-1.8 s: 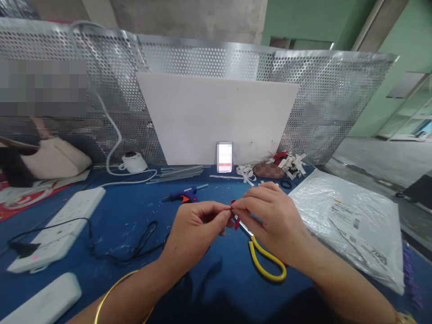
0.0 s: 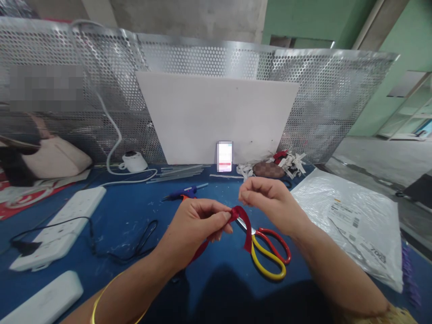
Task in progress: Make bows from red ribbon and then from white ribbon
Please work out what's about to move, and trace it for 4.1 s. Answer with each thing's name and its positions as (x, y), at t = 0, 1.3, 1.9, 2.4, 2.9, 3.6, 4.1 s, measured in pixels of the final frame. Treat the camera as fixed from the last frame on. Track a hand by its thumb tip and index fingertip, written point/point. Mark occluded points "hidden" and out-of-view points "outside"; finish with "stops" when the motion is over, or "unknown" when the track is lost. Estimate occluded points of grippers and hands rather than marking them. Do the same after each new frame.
red ribbon: (233, 214) (241, 216) (234, 211) (238, 206) (236, 199) (233, 203) (228, 233)
left hand: (233, 214)/(234, 217) (242, 218)/(242, 229) (233, 210)/(233, 218) (236, 208)/(234, 217) (232, 203)/(231, 209) (231, 204)/(232, 209) (233, 211)/(236, 213)
right hand: (246, 193)/(247, 203) (248, 228)/(238, 198) (249, 205)/(251, 213) (248, 198)/(251, 208) (274, 171)/(273, 180) (276, 169)/(273, 155) (230, 204)/(226, 211)

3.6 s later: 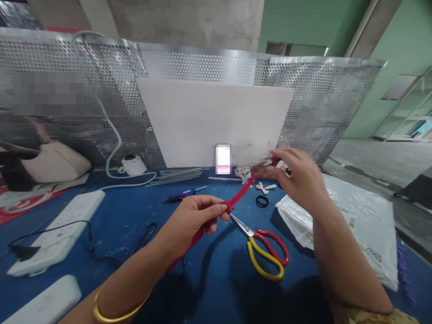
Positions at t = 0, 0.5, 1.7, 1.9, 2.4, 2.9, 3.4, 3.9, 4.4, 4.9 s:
red ribbon: (231, 204) (225, 233) (246, 185) (251, 189) (210, 223) (228, 206) (223, 206) (209, 188) (205, 183) (207, 187)
left hand: (228, 205)/(229, 210) (230, 212)/(233, 214) (229, 203)/(233, 203) (231, 206)/(235, 222) (227, 199)/(237, 212) (225, 196)/(237, 206) (232, 213)/(236, 198) (217, 193)/(210, 167) (209, 186)/(198, 157) (212, 189)/(202, 161)
right hand: (272, 171)/(269, 157) (228, 205)/(224, 212) (254, 178)/(257, 189) (255, 173)/(254, 182) (231, 207)/(216, 195) (238, 198)/(221, 199) (228, 198)/(219, 198) (223, 197)/(223, 202) (223, 198)/(225, 199) (225, 208)/(221, 198)

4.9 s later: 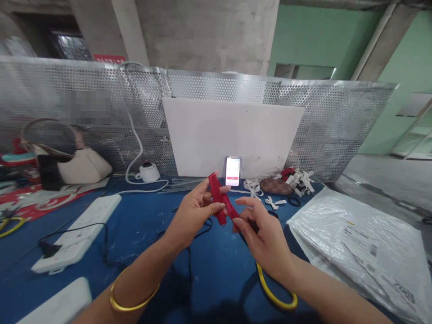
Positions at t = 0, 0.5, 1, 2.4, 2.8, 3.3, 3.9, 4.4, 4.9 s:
red ribbon: (221, 199) (228, 222) (241, 223) (238, 232) (229, 222) (218, 199) (232, 217) (232, 225) (239, 228)
left hand: (227, 202)/(216, 173) (231, 214)/(233, 187) (234, 250)/(252, 241) (237, 265)/(255, 221) (234, 242)/(241, 198) (225, 209)/(221, 176) (230, 222)/(239, 205) (236, 231)/(248, 209) (246, 239)/(252, 228)
right hand: (239, 221)/(234, 211) (233, 243)/(222, 246) (251, 204)/(243, 192) (255, 199)/(253, 182) (240, 208)/(234, 209) (231, 223)/(228, 219) (238, 218)/(230, 215) (241, 213)/(242, 216) (238, 221)/(233, 206)

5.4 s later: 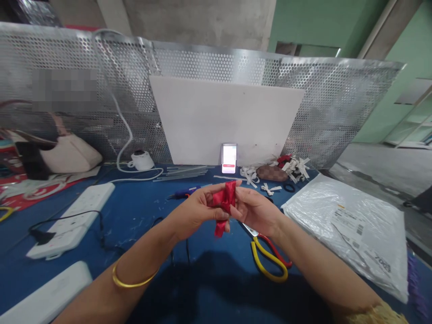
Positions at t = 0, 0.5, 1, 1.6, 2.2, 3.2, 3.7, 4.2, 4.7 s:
red ribbon: (225, 202) (225, 201) (225, 204) (225, 195) (226, 200) (226, 202) (227, 202) (229, 205) (232, 207)
left hand: (234, 216)/(239, 184) (232, 216)/(236, 179) (232, 214)/(235, 180) (228, 206)/(232, 179) (226, 208)/(237, 186) (227, 212)/(241, 196) (223, 213)/(239, 191) (225, 215)/(241, 190) (228, 218)/(245, 200)
right hand: (235, 188)/(228, 196) (231, 194)/(227, 193) (233, 193)/(232, 191) (244, 191)/(245, 196) (232, 204)/(220, 199) (229, 206)/(224, 202) (231, 204)/(224, 203) (235, 202)/(227, 203) (239, 199)/(237, 204)

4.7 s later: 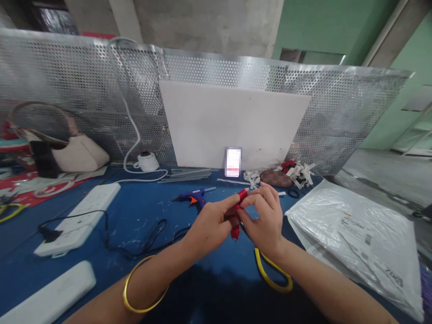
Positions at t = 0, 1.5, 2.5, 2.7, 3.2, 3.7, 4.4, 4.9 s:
red ribbon: (238, 212) (232, 203) (231, 206) (235, 206) (242, 196) (241, 195) (239, 195) (235, 188)
left hand: (233, 223)/(250, 205) (242, 211)/(242, 182) (244, 210)/(244, 191) (245, 212)/(244, 190) (238, 199)/(241, 186) (236, 196)/(236, 185) (236, 195)/(234, 199) (233, 194)/(229, 201)
right hand: (244, 204)/(243, 209) (250, 185)/(247, 190) (238, 209)/(225, 205) (238, 208)/(230, 210) (250, 191)/(253, 197) (247, 192)/(251, 198) (245, 194)/(245, 198) (239, 196)/(237, 191)

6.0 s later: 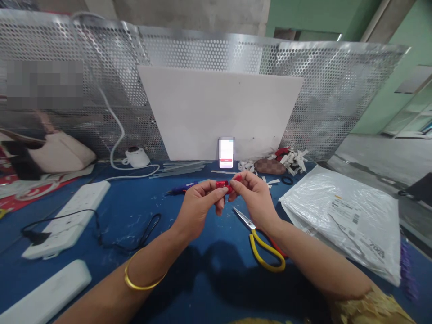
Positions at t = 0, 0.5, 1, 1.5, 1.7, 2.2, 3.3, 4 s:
left hand: (228, 188)/(226, 194) (226, 186)/(223, 196) (226, 188)/(224, 194) (227, 187)/(225, 195) (227, 187)/(224, 193) (226, 186)/(224, 194) (222, 181)/(223, 190) (225, 182)/(225, 190)
right hand: (232, 181)/(236, 182) (231, 192)/(227, 188) (230, 192)/(225, 188) (233, 192)/(230, 189) (231, 192)/(227, 191) (231, 192)/(230, 191) (230, 188)/(230, 192) (229, 187)/(228, 190)

